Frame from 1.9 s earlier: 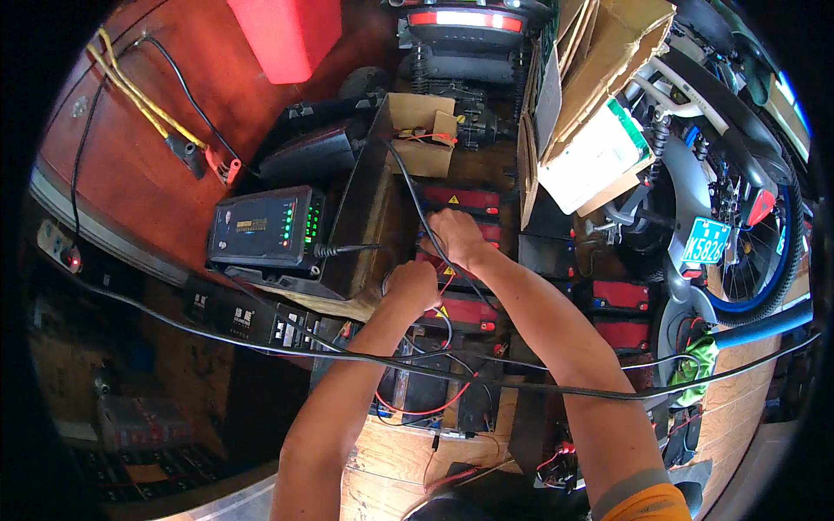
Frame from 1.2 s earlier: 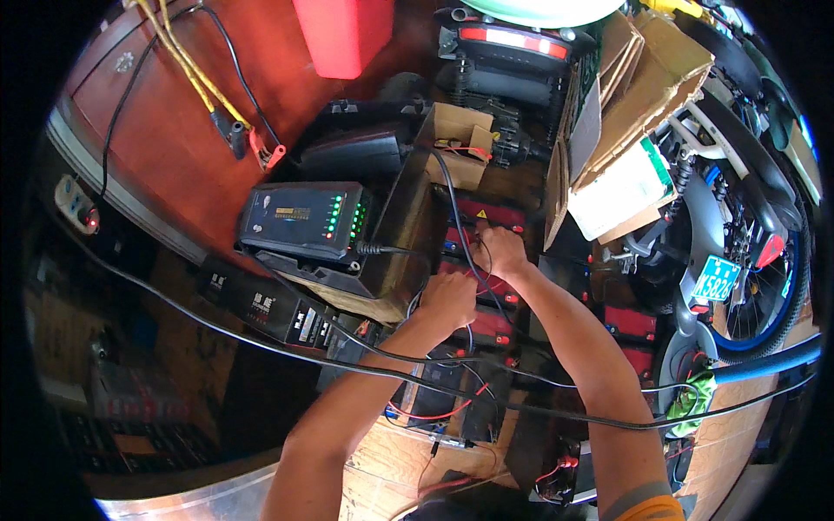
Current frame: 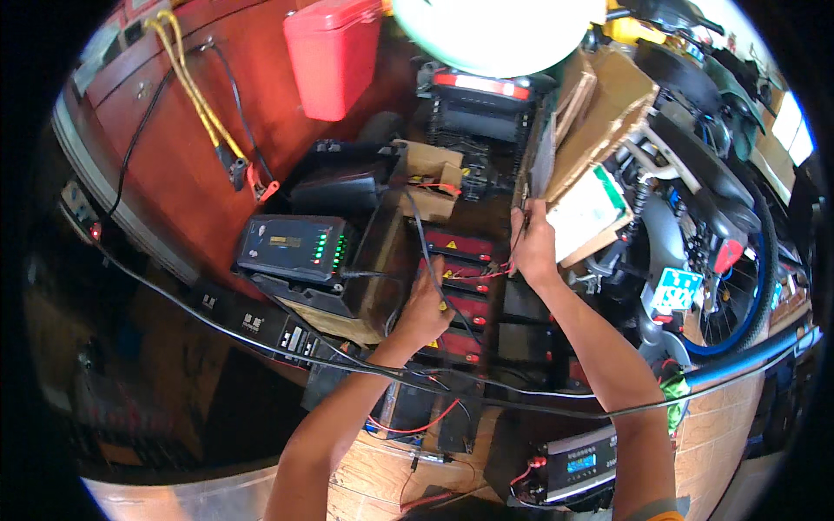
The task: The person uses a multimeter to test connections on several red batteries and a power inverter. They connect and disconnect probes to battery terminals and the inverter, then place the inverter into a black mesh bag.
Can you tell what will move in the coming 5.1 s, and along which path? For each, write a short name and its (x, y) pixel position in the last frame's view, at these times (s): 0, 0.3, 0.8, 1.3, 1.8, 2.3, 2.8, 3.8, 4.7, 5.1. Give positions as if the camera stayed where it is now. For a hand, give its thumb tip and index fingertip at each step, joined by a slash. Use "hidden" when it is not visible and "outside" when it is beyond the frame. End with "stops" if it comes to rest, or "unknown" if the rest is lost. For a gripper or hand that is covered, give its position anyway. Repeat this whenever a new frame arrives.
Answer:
red and black clip leads: (502, 264) (588, 291) (694, 348) (735, 419) (726, 429) (696, 454) (684, 461) (671, 360) (662, 375) (662, 375)
black and silver 2500W power inverter: (581, 465) (581, 465) (581, 465) (581, 465) (581, 465) (581, 465) (581, 465) (581, 465) (574, 446) (577, 448)
left hand: (450, 307)/(440, 263) (414, 435)/(424, 421) unknown
right hand: (515, 211)/(524, 210) (608, 248)/(614, 245) (709, 323)/(703, 325) (749, 396)/(745, 398) (720, 429)/(728, 417) (699, 450)/(708, 424) (691, 463)/(693, 450) (663, 356)/(662, 344) (613, 458)/(595, 447) (624, 447)/(590, 437)

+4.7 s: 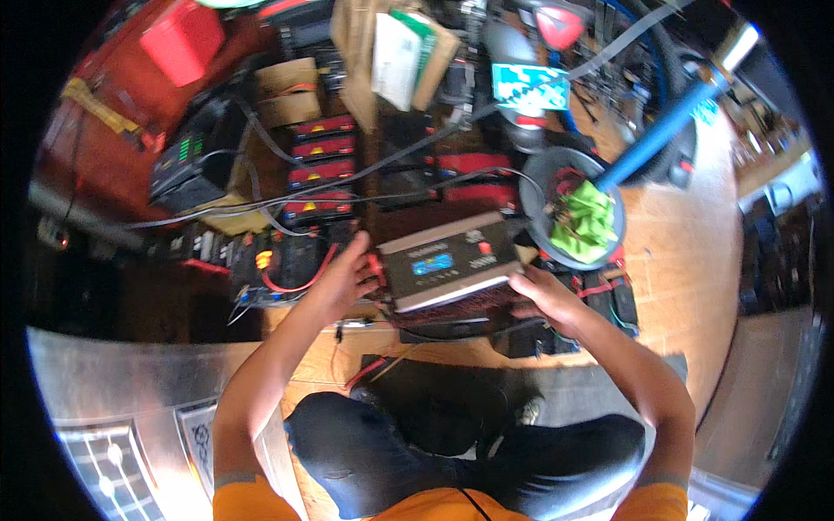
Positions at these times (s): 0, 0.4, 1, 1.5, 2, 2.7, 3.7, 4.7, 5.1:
black and silver 2500W power inverter: (447, 262) (445, 261) (449, 242) (445, 255) (438, 265) (445, 269) (442, 272) (428, 271) (437, 256)
left hand: (358, 234)/(376, 243) (362, 254)/(368, 228) (368, 242)/(365, 218) (356, 247)/(352, 223) (368, 266)/(365, 241) (393, 326)/(379, 299) (389, 333)/(380, 314) (379, 338)/(365, 273) (379, 316)/(367, 248)
right hand: (509, 275)/(503, 275) (507, 254)/(486, 261) (516, 239)/(500, 240) (520, 258)/(502, 264) (498, 273)/(495, 281) (508, 280)/(502, 268) (504, 284)/(497, 278) (476, 289)/(475, 269) (483, 279)/(490, 259)

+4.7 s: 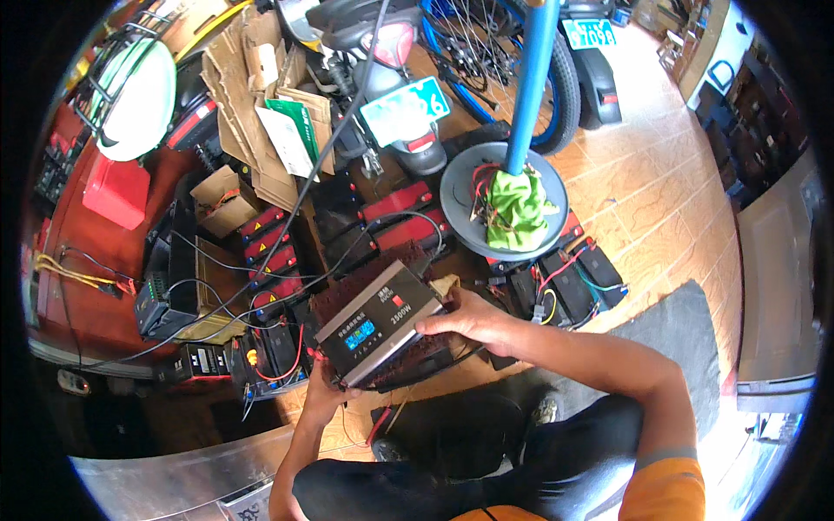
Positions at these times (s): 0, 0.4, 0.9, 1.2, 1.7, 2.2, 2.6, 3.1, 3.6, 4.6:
black and silver 2500W power inverter: (377, 323) (381, 307) (410, 288) (412, 284) (385, 340) (380, 351) (382, 352) (409, 339) (398, 343) (361, 346)
left hand: (363, 394)/(333, 342) (354, 376)/(325, 320) (377, 376)/(340, 313) (387, 372)/(337, 312) (376, 410)/(327, 348) (286, 367)/(332, 349) (300, 329)/(345, 310) (315, 321)/(360, 310) (304, 325)/(354, 313) (270, 379)/(301, 351)
right hand: (419, 325)/(422, 304) (425, 313)/(437, 287) (433, 309)/(435, 278) (430, 311)/(431, 274) (417, 356)/(424, 307) (424, 359)/(442, 306) (422, 351)/(437, 314) (432, 342)/(441, 311) (431, 345)/(439, 313) (454, 309)/(458, 303)

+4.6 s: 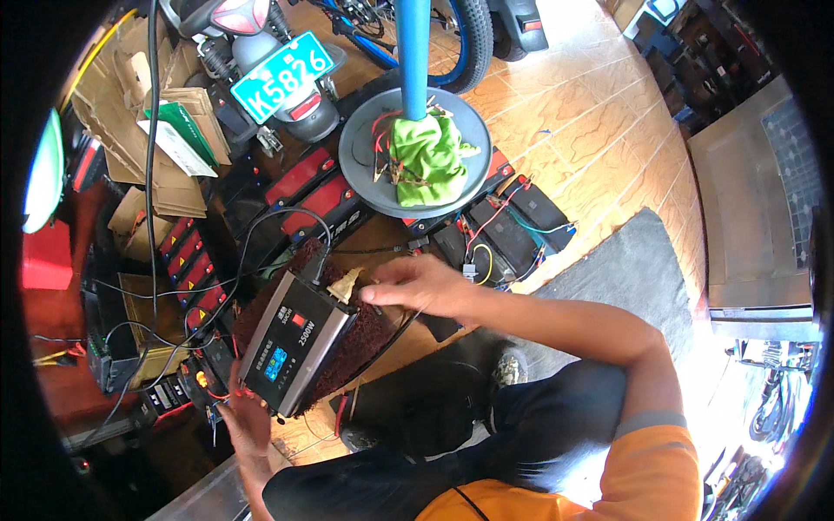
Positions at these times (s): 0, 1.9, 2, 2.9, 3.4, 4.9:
tester probe with red coiled lead and clip: hidden (385, 431) (394, 430) (362, 361) (365, 363) (372, 389)
left hand: (215, 405)/(237, 364) (345, 448)/(362, 442) (357, 440)/(383, 445) (275, 415)/(253, 398) (285, 408)/(260, 390) (319, 433)/(296, 409)
right hand: (367, 292)/(379, 278) (370, 449)/(332, 441) (374, 443)/(338, 432) (368, 384)/(343, 348) (380, 380)/(355, 347) (388, 396)/(364, 394)

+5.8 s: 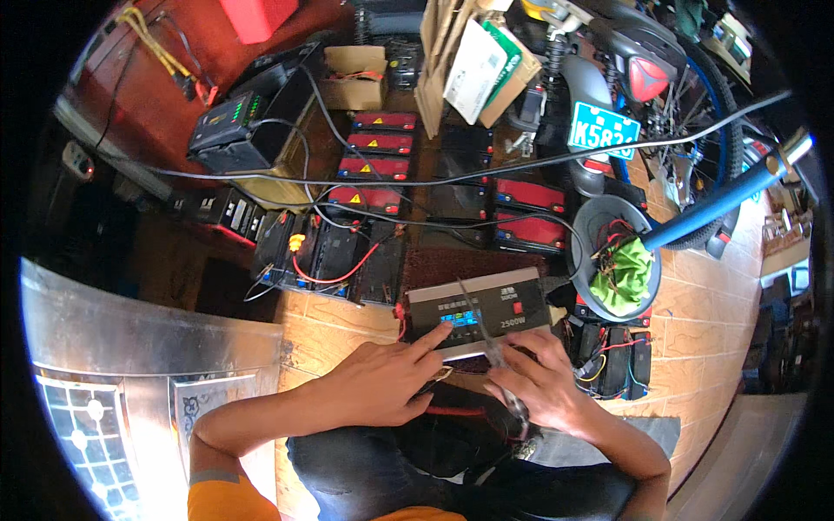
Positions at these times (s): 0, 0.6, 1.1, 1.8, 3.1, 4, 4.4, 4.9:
black and silver 2500W power inverter: (476, 314) (476, 314) (476, 314) (476, 314) (475, 335) (490, 341) (495, 339) (496, 336)
tester probe with red coiled lead and clip: (507, 384) (519, 403) (518, 402) (559, 380) (563, 356) stops
left hand: (425, 395)/(425, 366) (416, 400)/(403, 371) (411, 403)/(406, 376) (382, 337)/(380, 318) (409, 374)/(404, 305) (421, 370)/(424, 314) (426, 366)/(433, 310) (429, 357)/(436, 306)
right hand: (493, 389)/(493, 374) (496, 417)/(507, 396) (497, 418)/(508, 399) (520, 391)/(539, 371) (525, 361)/(566, 332) (536, 365)/(577, 335) (545, 362)/(583, 331) (547, 357)/(585, 330)

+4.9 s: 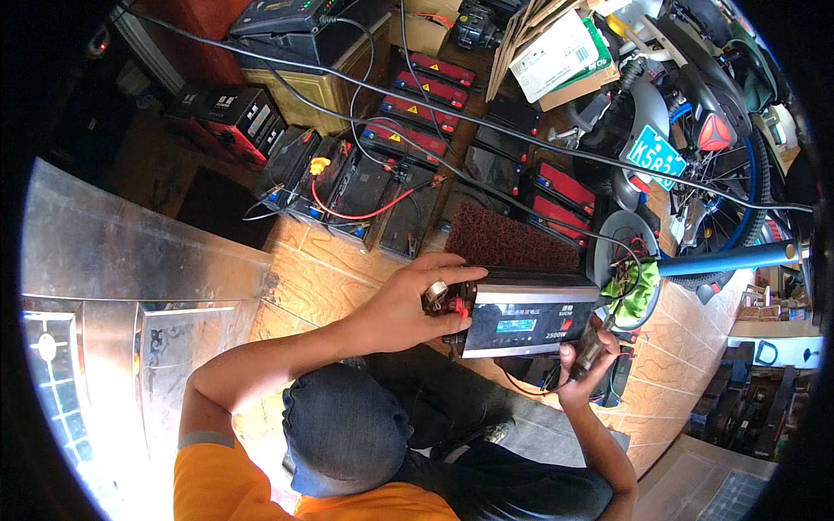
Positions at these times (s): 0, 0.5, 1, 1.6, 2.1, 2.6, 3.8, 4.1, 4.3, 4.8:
black and silver 2500W power inverter: (528, 317) (526, 314) (515, 294) stops
tester probe with red coiled lead and clip: (589, 352) (589, 349) (588, 333) (546, 370) (615, 412) (573, 424) (560, 427) stops
left hand: (464, 326)/(483, 273) (460, 317)/(475, 266) (451, 288)/(457, 245) (492, 367)/(466, 365) (551, 395)/(551, 378) (564, 341)/(564, 324) (546, 325)/(555, 312) stops
right hand: (560, 348)/(601, 331) (556, 346)/(597, 328) (557, 327)/(592, 310) (518, 368)/(545, 343) (606, 394)/(608, 384) (564, 419)/(561, 409) (544, 423)/(547, 413) stops

